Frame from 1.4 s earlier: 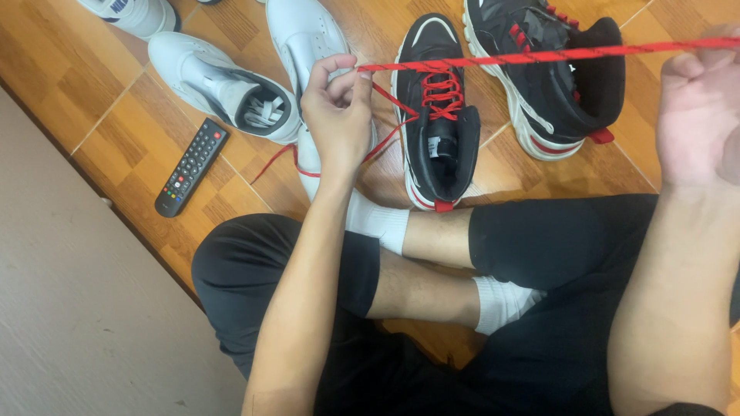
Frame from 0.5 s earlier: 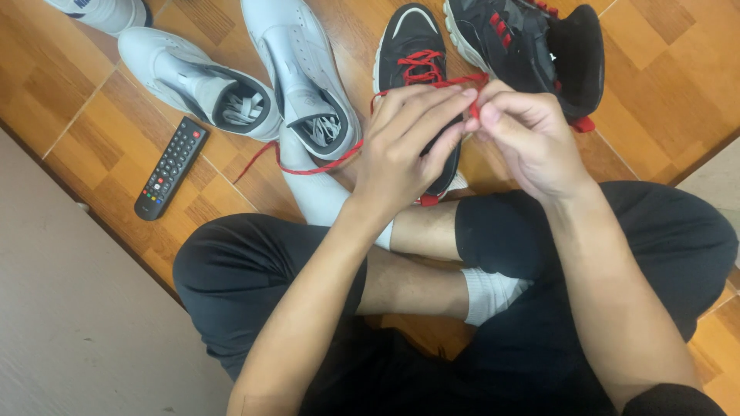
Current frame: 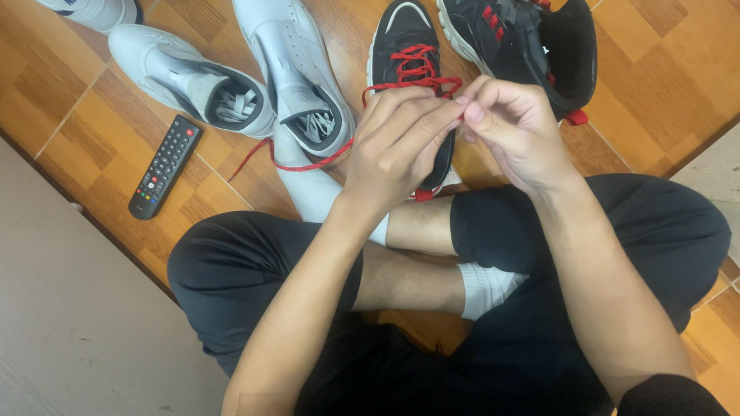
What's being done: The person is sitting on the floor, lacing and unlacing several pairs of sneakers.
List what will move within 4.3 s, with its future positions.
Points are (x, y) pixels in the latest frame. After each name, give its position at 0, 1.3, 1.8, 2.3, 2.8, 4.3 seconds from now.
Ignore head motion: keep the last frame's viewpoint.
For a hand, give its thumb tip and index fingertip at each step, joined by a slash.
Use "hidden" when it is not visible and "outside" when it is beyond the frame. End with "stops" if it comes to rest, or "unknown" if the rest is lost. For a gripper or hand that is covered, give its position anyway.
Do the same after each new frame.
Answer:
black high-top sneaker with red trim: (409, 79) (410, 98) stops
left hand: (453, 119)/(459, 100) (427, 110)/(430, 106) (433, 112)/(429, 113) (435, 106)/(427, 114) (438, 109)/(435, 109) (424, 111)/(430, 105)
right hand: (467, 113)/(472, 125) (442, 120)/(448, 99) (443, 117)/(448, 100) (445, 115)/(449, 98) (445, 112)/(448, 98) (452, 107)/(440, 99)

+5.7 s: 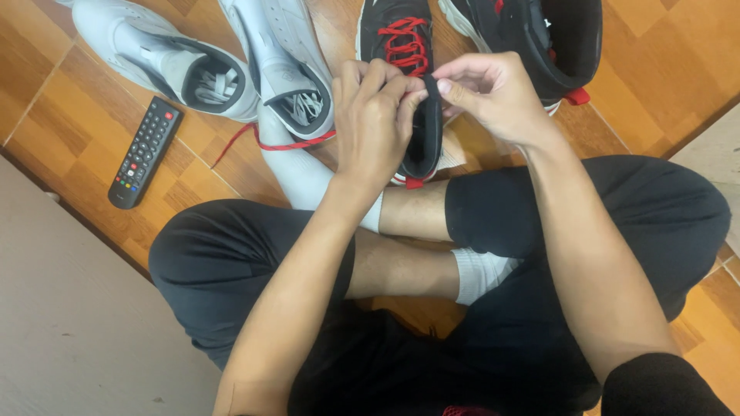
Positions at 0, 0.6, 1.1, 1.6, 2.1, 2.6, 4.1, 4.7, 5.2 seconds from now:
black high-top sneaker with red trim: (405, 79) (406, 82) (398, 85) (409, 98) stops
red shoelace: (406, 49) (408, 41) (405, 54) (409, 58) (412, 65) (412, 76) (439, 79) (473, 90) (426, 132)
left hand: (418, 90)/(415, 87) (421, 103)/(428, 74) (410, 106)/(399, 88) (396, 96)/(407, 51) (401, 107)/(410, 42) (380, 75)/(382, 18) (417, 71)/(401, 8) (434, 105)/(448, 44) unknown
right hand: (439, 91)/(434, 81) (432, 89)/(433, 89) (445, 72)/(443, 70) (464, 66)/(441, 71) (435, 75)/(426, 87) (530, 15)/(524, 23) outside (701, 7)/outside (451, 111)/(459, 101)

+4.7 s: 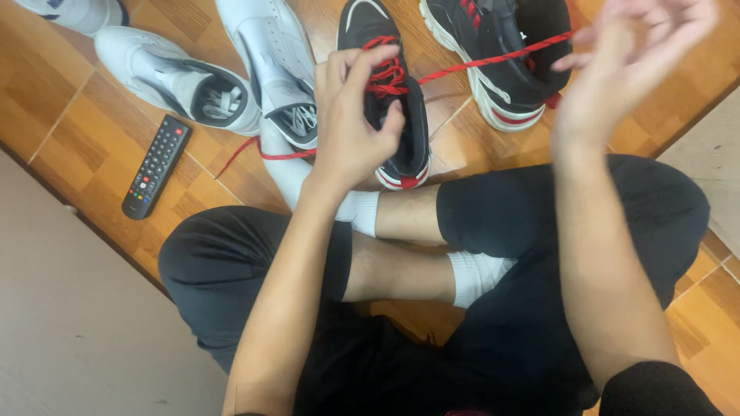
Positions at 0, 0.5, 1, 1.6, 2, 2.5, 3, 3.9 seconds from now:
red shoelace: (391, 74) outside stops
right hand: (621, 9)/outside (419, 118)/(426, 109) (421, 160)/(428, 150) (450, 292)/(456, 287) (358, 220)/(354, 211) (443, 186)/(450, 183) (562, 185)/(605, 182) (504, 42)/(525, 48)

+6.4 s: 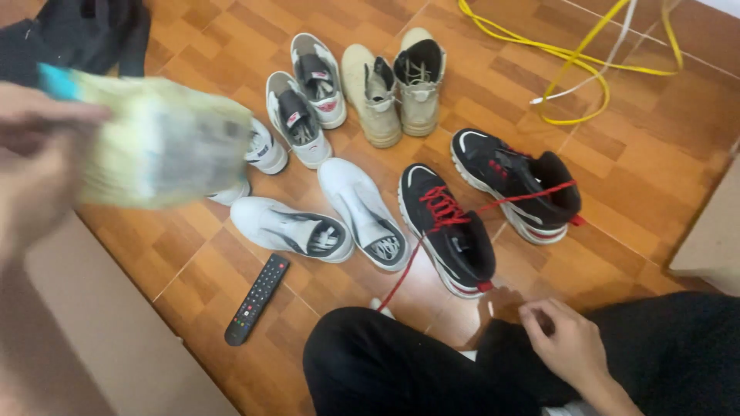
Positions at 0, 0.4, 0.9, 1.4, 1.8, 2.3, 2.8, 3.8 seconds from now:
black high-top sneaker with red trim: (447, 231) (447, 231) (447, 231) (447, 231) (476, 241) (475, 251) (480, 257) (486, 260)
red shoelace: (444, 209) (444, 209) (444, 209) (444, 209) (496, 233) (480, 237) (488, 245) (502, 250)
pale yellow wet wipes pack: (156, 139) (508, 342) (293, 292) (310, 377) (338, 378) stops
left hand: (138, 146)/(151, 143) (456, 351)/(480, 354) (256, 349)/(278, 340) (290, 353)/(301, 342) (455, 271)/(452, 252) (459, 265)/(455, 260) (454, 272)/(454, 279) (489, 257)/(487, 260)
right hand: (528, 315)/(529, 317) (530, 276)/(513, 273) (523, 287)/(517, 273) (506, 299)/(509, 266) (496, 298)/(503, 284) (510, 239)/(504, 235) (539, 234)/(529, 234) (542, 241)/(528, 243)

